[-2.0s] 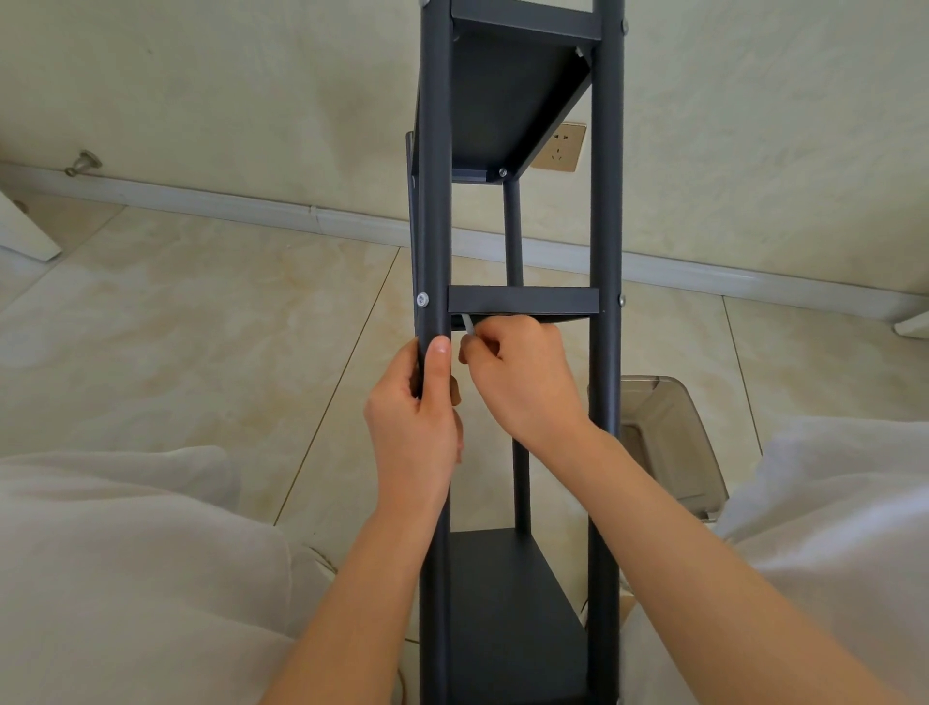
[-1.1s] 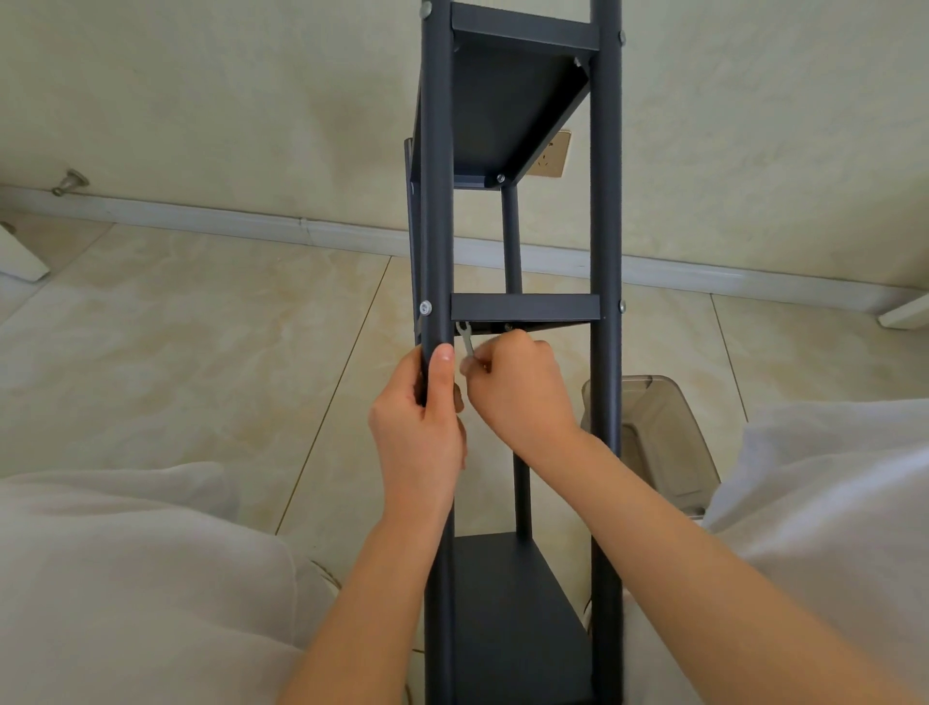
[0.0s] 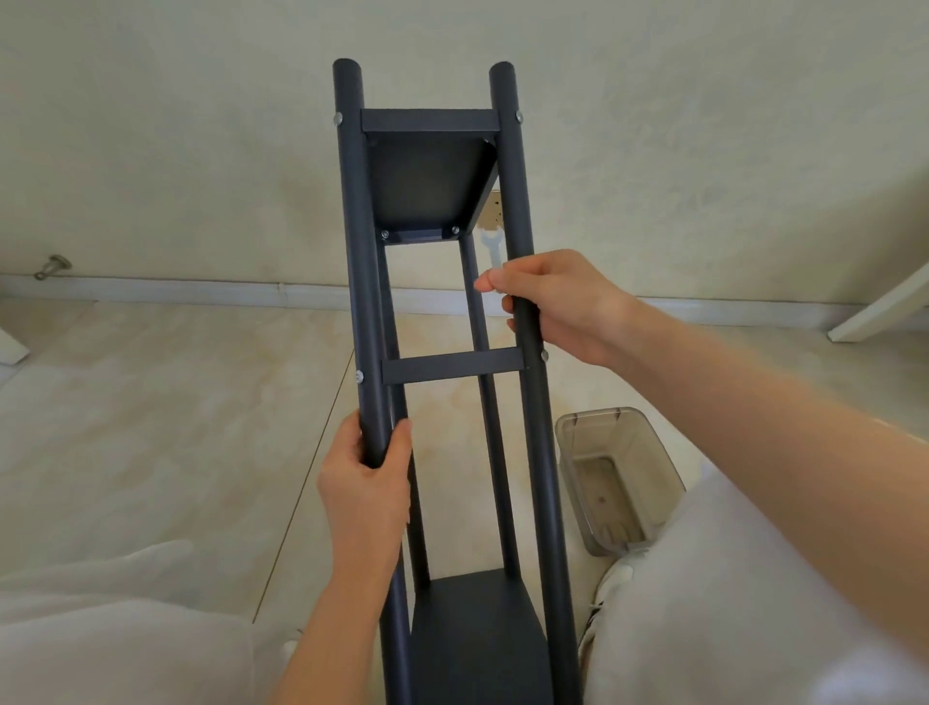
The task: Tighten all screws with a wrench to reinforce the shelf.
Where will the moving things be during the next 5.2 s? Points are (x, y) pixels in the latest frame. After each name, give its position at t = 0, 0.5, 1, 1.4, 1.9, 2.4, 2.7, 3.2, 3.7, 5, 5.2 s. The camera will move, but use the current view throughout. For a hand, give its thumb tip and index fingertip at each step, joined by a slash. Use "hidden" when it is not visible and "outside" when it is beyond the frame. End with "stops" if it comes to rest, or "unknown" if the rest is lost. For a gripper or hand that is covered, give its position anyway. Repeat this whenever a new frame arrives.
black three-tier shelf: (453, 366) (431, 349) (426, 339) (424, 335) (442, 343) (457, 355) (473, 359) (469, 358) (430, 362) stops
small silver wrench: (495, 259) (442, 238) (407, 235) (400, 229) (397, 239) (417, 254) (443, 253) (448, 264) (442, 354) (418, 386) (415, 387)
left hand: (402, 419)/(396, 426) (350, 388)/(353, 403) (357, 375)/(342, 347) (453, 400)/(450, 416) (442, 404)/(440, 424) (458, 419)/(439, 443) (471, 428)/(451, 449) (467, 428)/(454, 442) (399, 412)/(410, 447) (384, 412)/(410, 451) (379, 411)/(407, 454)
right hand: (485, 278)/(475, 292) (433, 265)/(423, 275) (403, 261)/(391, 265) (397, 245)/(382, 250) (392, 260)/(380, 263) (411, 278)/(395, 282) (435, 281)/(416, 284) (443, 292)/(420, 298) (438, 372)/(421, 379) (420, 392)/(399, 410) (418, 396)/(395, 414)

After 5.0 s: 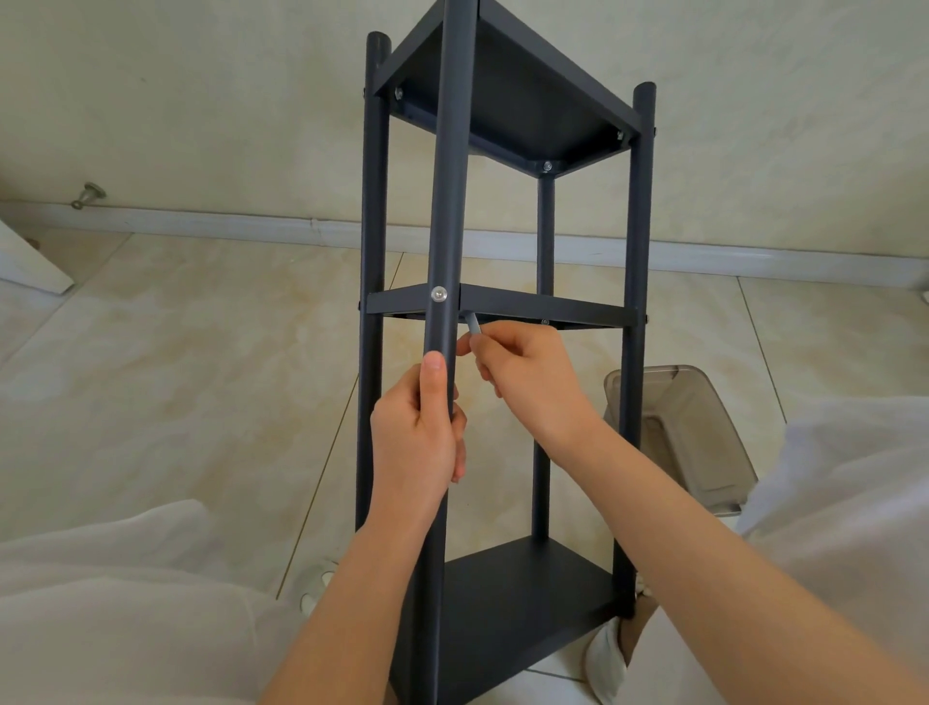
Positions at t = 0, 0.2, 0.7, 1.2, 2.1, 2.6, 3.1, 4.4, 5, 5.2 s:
small silver wrench: (473, 327) (470, 329) (459, 326) (448, 328) (448, 320) (463, 330) (460, 324) (448, 317) (466, 330) (462, 329)
left hand: (439, 354)/(463, 399) (433, 353)/(459, 403) (425, 354)/(451, 403) (418, 353)/(447, 401) (419, 351)/(448, 402) (415, 351)/(447, 403) (419, 347)/(450, 401) stops
right hand: (475, 334)/(452, 353) (472, 339)/(448, 357) (450, 338)/(461, 380) (438, 338)/(428, 350) (443, 329)/(437, 328) (471, 345)/(452, 361) (459, 337)/(444, 350) (441, 322)/(432, 346) (469, 345)/(463, 372) (467, 344)/(458, 369)

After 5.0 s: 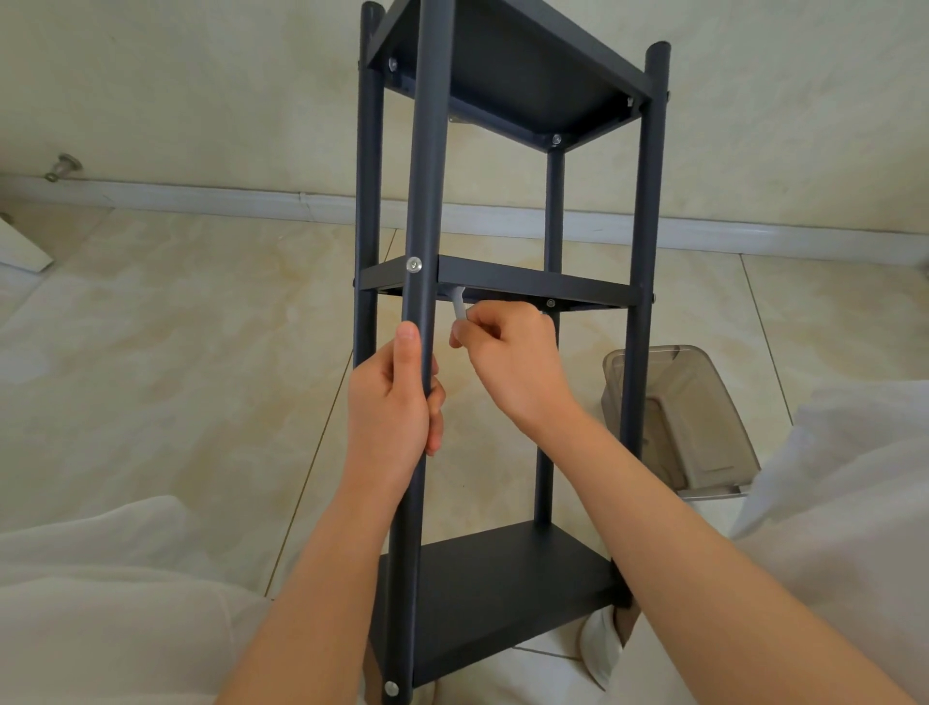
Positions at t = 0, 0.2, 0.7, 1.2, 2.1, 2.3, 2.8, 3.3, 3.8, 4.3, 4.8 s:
black three-tier shelf: (493, 282) (493, 283) (495, 284) (496, 282) (497, 287) (492, 287) (490, 289) (475, 267) (479, 270) (511, 248) (525, 262)
small silver wrench: (460, 308) (457, 306) (443, 299) (442, 295) (640, 260) (633, 253) (614, 225) (589, 188) (571, 105) (528, 108) (442, 130)
left hand: (409, 321)/(441, 380) (409, 322)/(439, 382) (410, 323)/(443, 379) (413, 321)/(439, 379) (447, 346)/(423, 383) (446, 349)/(424, 378) (408, 337)/(389, 371) (341, 323)/(340, 359) (324, 323)/(328, 341) (495, 308)/(521, 327) (507, 326)/(485, 346)
right hand: (463, 324)/(457, 352) (461, 323)/(452, 350) (439, 311)/(426, 335) (435, 315)/(425, 343) (625, 279)/(640, 282) (623, 278)/(626, 279) (589, 276)/(587, 283) (578, 216)/(570, 226) (547, 157)/(532, 169) (515, 164)/(504, 169) (442, 176)/(424, 194)

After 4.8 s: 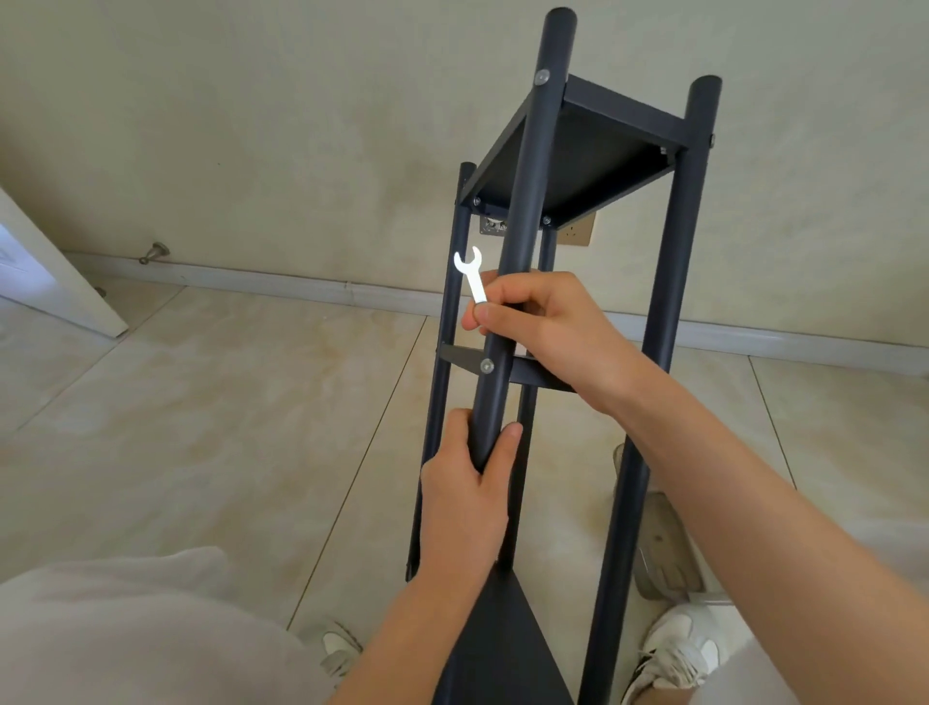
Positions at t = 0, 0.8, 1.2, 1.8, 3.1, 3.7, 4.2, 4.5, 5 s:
black three-tier shelf: (534, 374) (499, 366) (506, 382) (527, 384) (531, 387) stops
small silver wrench: (475, 281) (481, 388) (475, 421) (482, 405) (477, 403) (480, 408) (490, 407) (486, 405) (475, 402)
left hand: (518, 423)/(500, 438) (426, 408)/(438, 442) (432, 419)/(447, 452) (453, 422)/(466, 456) (453, 420)/(473, 454) stops
right hand: (472, 309)/(458, 324) (482, 412)/(471, 428) (484, 438)/(483, 458) (485, 413)/(484, 434) (477, 407)/(471, 434) (479, 420)/(484, 452) (486, 424)/(497, 448) (485, 415)/(478, 447) (474, 410)/(472, 443)

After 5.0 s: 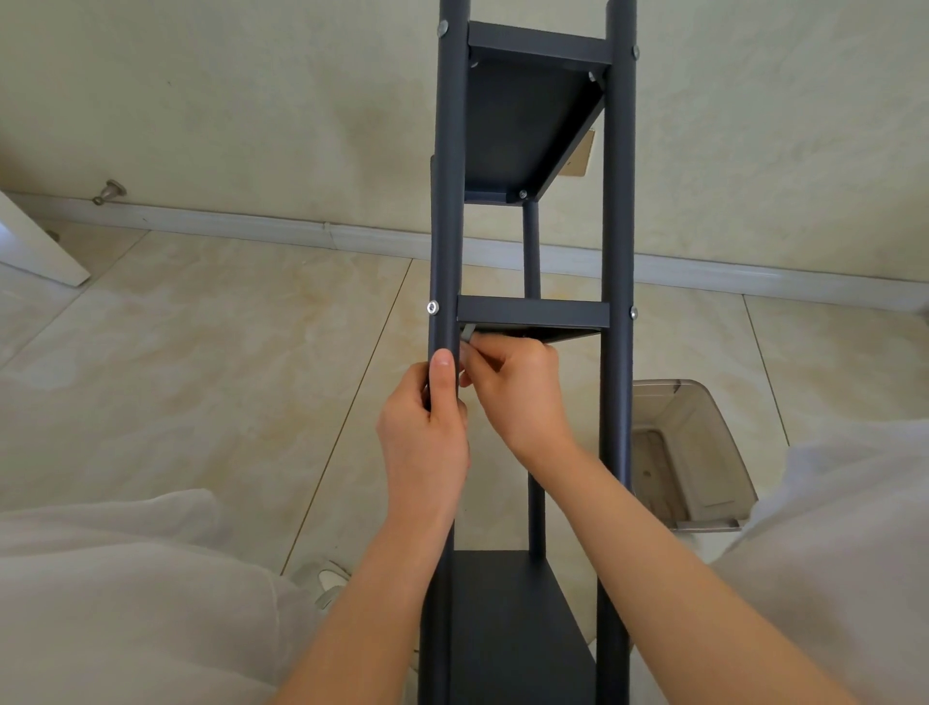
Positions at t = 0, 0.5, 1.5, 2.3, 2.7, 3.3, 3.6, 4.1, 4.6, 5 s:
black three-tier shelf: (531, 315) (532, 316) (525, 314) (528, 316) (528, 317) (532, 316) (530, 318) (525, 315) (510, 307) (536, 274)
small silver wrench: (466, 334) (470, 334) (471, 335) (463, 332) (472, 351) (474, 337) (467, 336) (458, 332) (509, 363) (683, 309)
left hand: (443, 354)/(466, 394) (444, 353)/(466, 395) (438, 356)/(459, 396) (437, 353)/(459, 398) (438, 355)/(462, 395) (443, 354)/(464, 395) (438, 351)/(462, 394) (431, 353)/(457, 395) (422, 337)/(446, 392) (439, 319)/(455, 371)
right hand: (465, 343)/(463, 377) (466, 340)/(456, 360) (469, 344)/(474, 380) (462, 338)/(460, 371) (481, 366)/(478, 394) (478, 348)/(475, 380) (467, 343)/(468, 383) (462, 340)/(455, 363) (518, 378)/(515, 402) (680, 330)/(656, 343)

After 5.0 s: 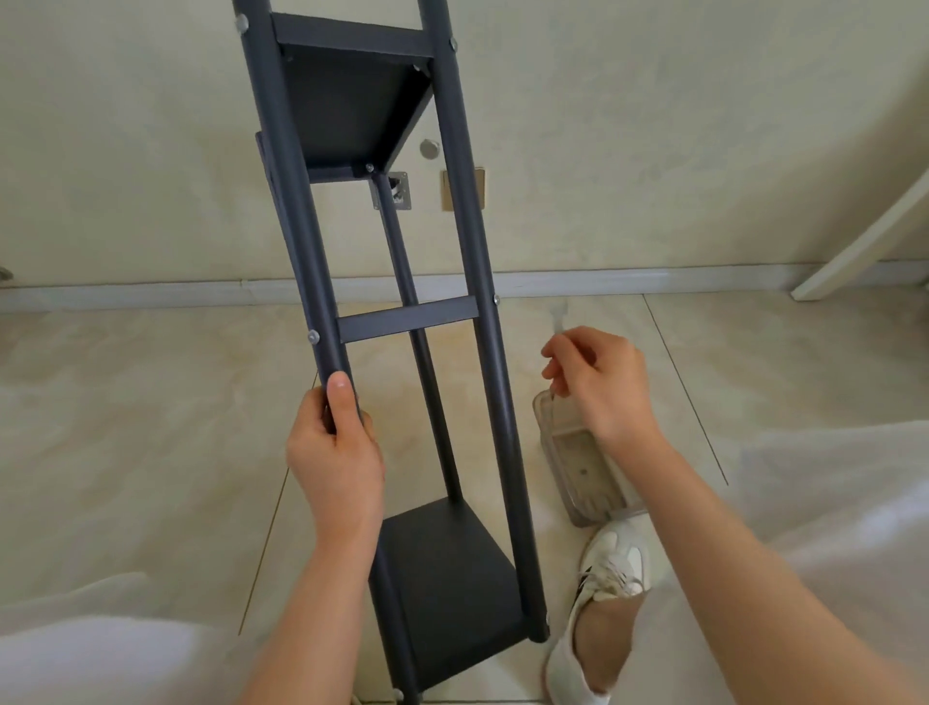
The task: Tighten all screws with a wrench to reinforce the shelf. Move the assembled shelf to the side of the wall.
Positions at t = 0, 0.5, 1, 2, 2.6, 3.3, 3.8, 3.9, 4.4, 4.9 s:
black three-tier shelf: (406, 320) (407, 332) (397, 330) (384, 317) (353, 272) (337, 281) (348, 264) stops
left hand: (334, 370)/(362, 414) (336, 388)/(364, 424) (332, 395)/(359, 431) (287, 319)/(304, 369) (285, 282)/(271, 264) (253, 288)/(241, 263) (237, 307)/(227, 283) (247, 318)/(227, 281) (259, 284)/(258, 242) (225, 209)/(240, 244)
right hand: (561, 342)/(543, 357) (598, 486)/(599, 501) (542, 366)/(523, 369) (435, 217)/(451, 194) (366, 199)/(382, 170) (237, 263)/(228, 239) (229, 303)/(234, 278) (249, 308)/(243, 285) (463, 176)/(475, 203) (464, 118)/(464, 108)

